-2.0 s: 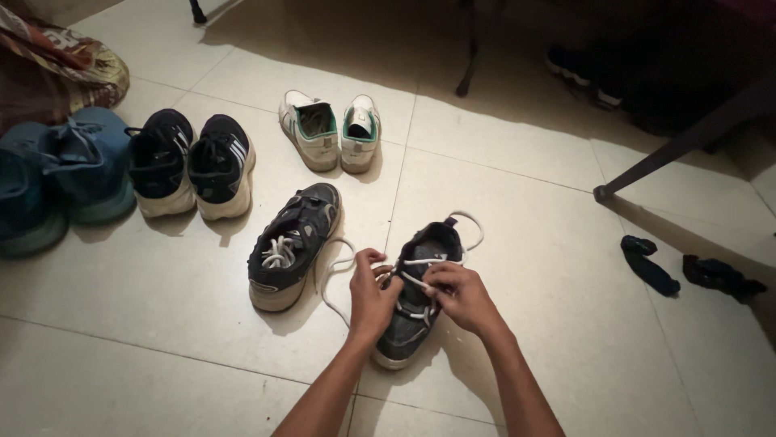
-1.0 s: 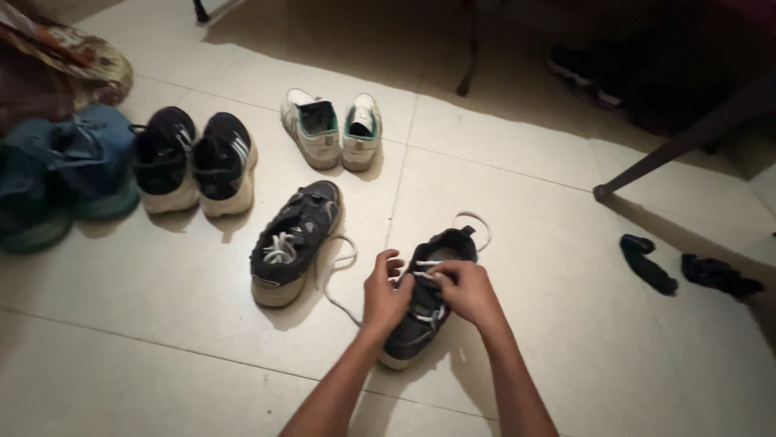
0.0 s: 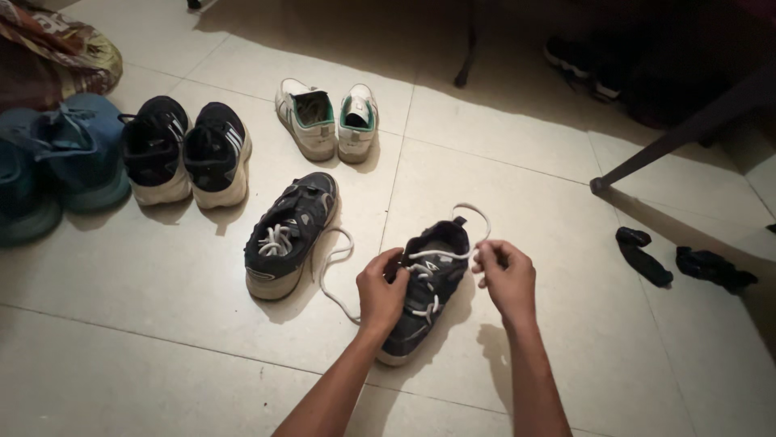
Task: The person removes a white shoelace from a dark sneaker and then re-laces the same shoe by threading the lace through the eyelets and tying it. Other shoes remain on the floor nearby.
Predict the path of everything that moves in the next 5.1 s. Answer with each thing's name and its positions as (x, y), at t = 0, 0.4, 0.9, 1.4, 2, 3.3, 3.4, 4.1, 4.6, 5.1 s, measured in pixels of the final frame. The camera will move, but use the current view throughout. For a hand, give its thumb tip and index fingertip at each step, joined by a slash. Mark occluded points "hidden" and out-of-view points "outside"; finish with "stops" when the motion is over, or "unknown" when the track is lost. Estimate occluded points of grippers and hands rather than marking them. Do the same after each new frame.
dark sneaker: (423, 291) (420, 287) (416, 283) (415, 284) (417, 286) (418, 278) (414, 272) (415, 268) (416, 279) (418, 279)
white shoelace: (424, 267) (420, 274) (421, 275) (426, 281) (430, 284) (437, 283) (434, 282) (436, 277) (430, 289) (426, 288)
left hand: (403, 269)/(399, 250) (398, 267)/(393, 250) (395, 265)/(391, 253) (399, 266)/(393, 255) (388, 286)/(381, 287) (427, 299)/(422, 295) (426, 296)/(421, 291) (434, 294)/(432, 293) (401, 283)/(396, 267) (396, 286)/(392, 283)
right hand: (472, 251)/(466, 255) (433, 291)/(439, 295) (445, 286)/(442, 289) (459, 285)/(453, 290) (416, 316)/(462, 272) (444, 296)/(462, 278) (442, 294)/(461, 280) (446, 295)/(466, 284) (445, 297)/(462, 290) (412, 305)/(431, 302)

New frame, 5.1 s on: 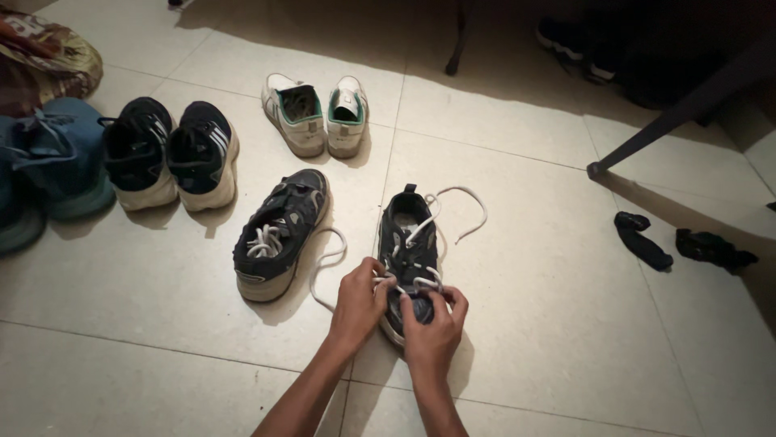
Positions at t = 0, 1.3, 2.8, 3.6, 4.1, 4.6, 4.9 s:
white shoelace: (417, 280) (403, 253) (400, 277) (404, 273) (406, 276) (404, 277) (407, 267)
left hand: (386, 279)/(382, 276) (388, 259)/(385, 255) (349, 225)/(354, 226) (400, 276)/(397, 281) (398, 275)/(394, 284) (402, 278)/(393, 268) (407, 267)/(405, 259)
right hand: (404, 298)/(422, 294) (408, 276)/(423, 243) (414, 266)/(418, 257) (415, 269)/(411, 262) (414, 272)/(409, 265) (412, 276)/(410, 269) (422, 268)/(430, 267)

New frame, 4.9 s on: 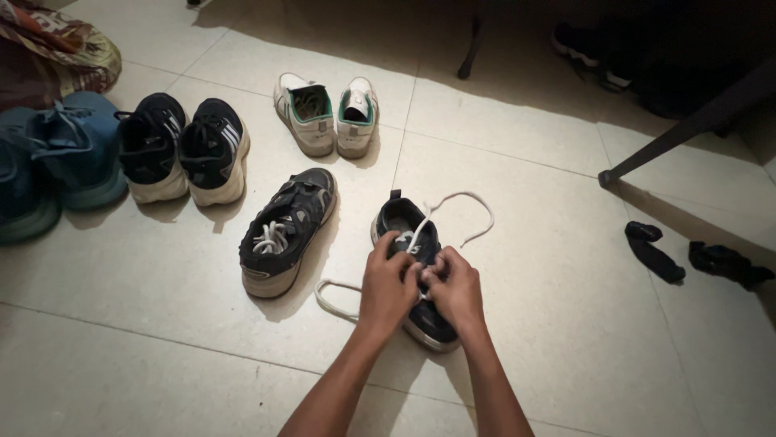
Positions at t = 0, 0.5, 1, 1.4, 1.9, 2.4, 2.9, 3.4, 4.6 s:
right hand: (431, 270)/(439, 269) (418, 278)/(416, 267) (426, 254)/(429, 246) (415, 276)/(425, 267) (423, 269)/(427, 265) (428, 265)/(430, 265) stops

